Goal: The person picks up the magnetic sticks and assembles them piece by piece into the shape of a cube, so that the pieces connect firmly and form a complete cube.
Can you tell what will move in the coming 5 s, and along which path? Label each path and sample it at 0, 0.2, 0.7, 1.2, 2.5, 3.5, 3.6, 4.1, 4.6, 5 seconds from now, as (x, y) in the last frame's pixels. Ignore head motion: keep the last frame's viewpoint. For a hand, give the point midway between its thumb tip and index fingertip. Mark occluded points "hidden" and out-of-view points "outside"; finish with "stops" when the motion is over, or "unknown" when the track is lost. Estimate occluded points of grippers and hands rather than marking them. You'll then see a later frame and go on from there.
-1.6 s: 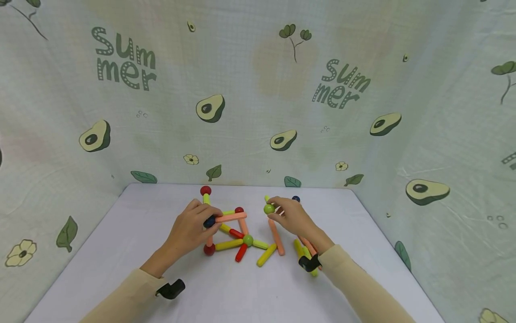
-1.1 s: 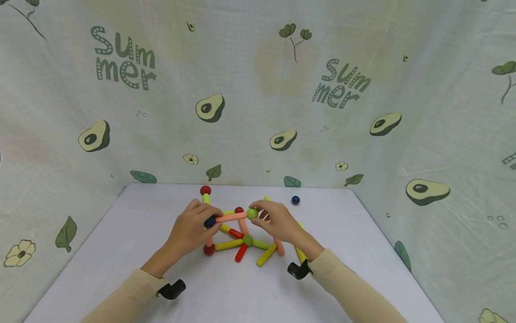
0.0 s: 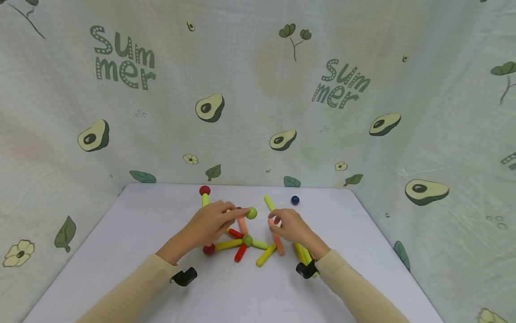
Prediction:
long pink magnetic stick: (279, 244) (278, 243) (277, 240) (273, 229) (251, 228) (249, 225) stops
left hand: (242, 220) (242, 220) (241, 221) (241, 220) (242, 220) (219, 224) stops
right hand: (269, 226) (272, 234) (274, 234) (271, 229) (249, 225) (250, 223) (253, 228) (243, 252) (240, 250) (240, 255)

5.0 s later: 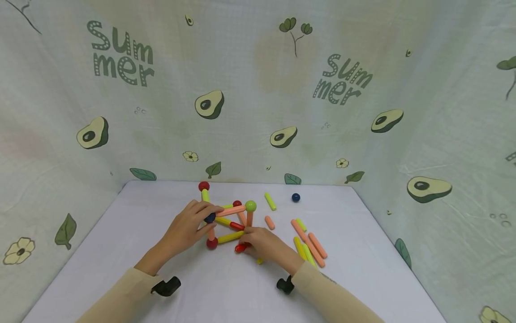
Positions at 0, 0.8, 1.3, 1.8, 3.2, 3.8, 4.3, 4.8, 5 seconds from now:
short red magnetic stick: (241, 248) (224, 224) stops
long yellow magnetic stick: (260, 260) (260, 260) (260, 260) (260, 260) (256, 241) (242, 231) (239, 229) (236, 226) (235, 225)
right hand: (240, 252) (223, 228) (219, 226) (222, 227) (258, 249) (242, 237) (238, 236) (236, 232) (236, 231)

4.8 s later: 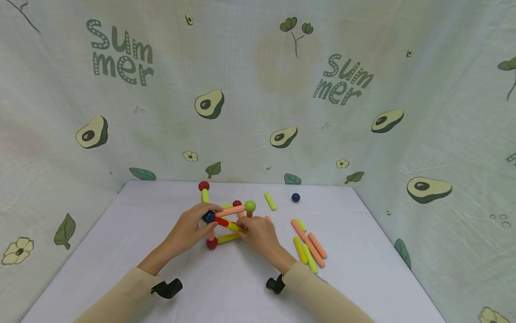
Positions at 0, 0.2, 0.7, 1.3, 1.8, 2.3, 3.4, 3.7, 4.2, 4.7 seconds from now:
green magnetic ball: (250, 205) (250, 205) (250, 205) (249, 206) (240, 218) (231, 221) (214, 218) (213, 218) (208, 217) (209, 217)
long pink magnetic stick: (249, 214) (249, 214) (249, 214) (249, 220) (238, 234) (230, 237) (215, 234) (214, 234) (210, 235) (210, 235)
short red magnetic stick: (222, 222) (222, 222) (222, 222) (219, 219) (215, 213) (213, 213) hidden hidden hidden hidden
long yellow magnetic stick: (236, 228) (236, 228) (235, 228) (235, 228) (227, 230) (221, 231) hidden hidden hidden hidden
long lime magnetic stick: (270, 201) (270, 201) (270, 201) (270, 201) (270, 201) (270, 201) (270, 201) (270, 201) (270, 207) (250, 208)
short green magnetic stick: hidden hidden hidden hidden (245, 249) (240, 256) (221, 254) stops
left hand: (219, 220) (218, 221) (219, 221) (217, 218) (212, 210) (215, 214) (218, 224) (217, 223) (212, 222) (212, 222)
right hand: (236, 232) (235, 232) (242, 229) (250, 234) (243, 251) (238, 251) (276, 206) (275, 204) (277, 211) (256, 212)

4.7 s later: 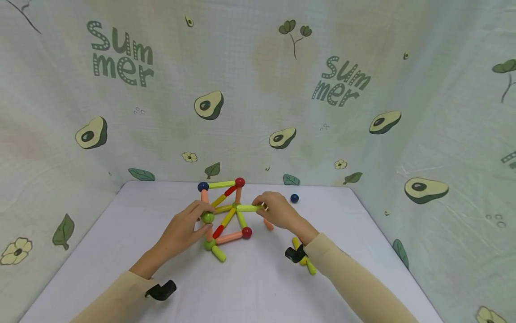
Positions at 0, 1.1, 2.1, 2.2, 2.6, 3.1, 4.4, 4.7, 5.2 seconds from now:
long lime magnetic stick: (249, 208) (228, 213) (230, 212) (230, 212) (229, 212) (230, 212) (234, 211) stops
dark blue magnetic ball: (294, 198) (294, 198) (294, 198) (294, 198) (292, 205) (273, 201) (250, 206) stops
left hand: (212, 222) (218, 219) (219, 219) (219, 218) (219, 218) (219, 219) (236, 215) stops
right hand: (255, 212) (234, 216) (295, 200) (294, 201) (291, 208) (271, 204) (247, 210) (249, 210) (275, 215)

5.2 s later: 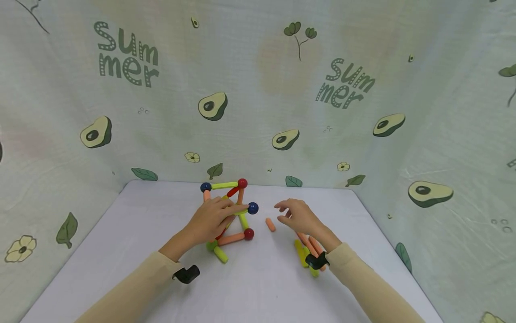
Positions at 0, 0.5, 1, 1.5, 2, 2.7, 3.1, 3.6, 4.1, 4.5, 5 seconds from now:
long pink magnetic stick: (302, 238) (298, 230) (292, 225) (286, 223) (282, 218) (259, 224) (256, 223) (250, 223) stops
right hand: (277, 216) (297, 231) (292, 224) (285, 223) (280, 218) (257, 223) (254, 222) (250, 223) (250, 224) (250, 224) (252, 234)

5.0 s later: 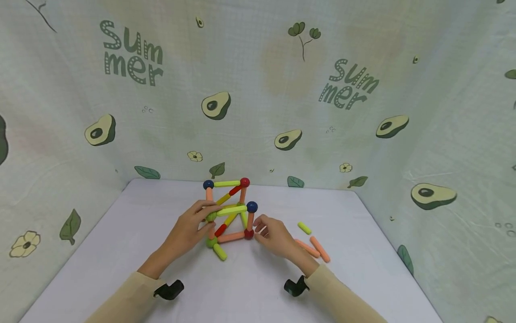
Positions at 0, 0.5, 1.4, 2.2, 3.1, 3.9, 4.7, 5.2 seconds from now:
short green magnetic stick: (220, 252) (220, 252) (220, 250) (232, 251) stops
long pink magnetic stick: (308, 249) (308, 249) (308, 249) (308, 249) (304, 246) (260, 233) (230, 234) (223, 234)
right hand: (254, 234) (222, 252) (218, 253) (234, 248) (298, 246) (256, 234) (229, 239) (224, 238)

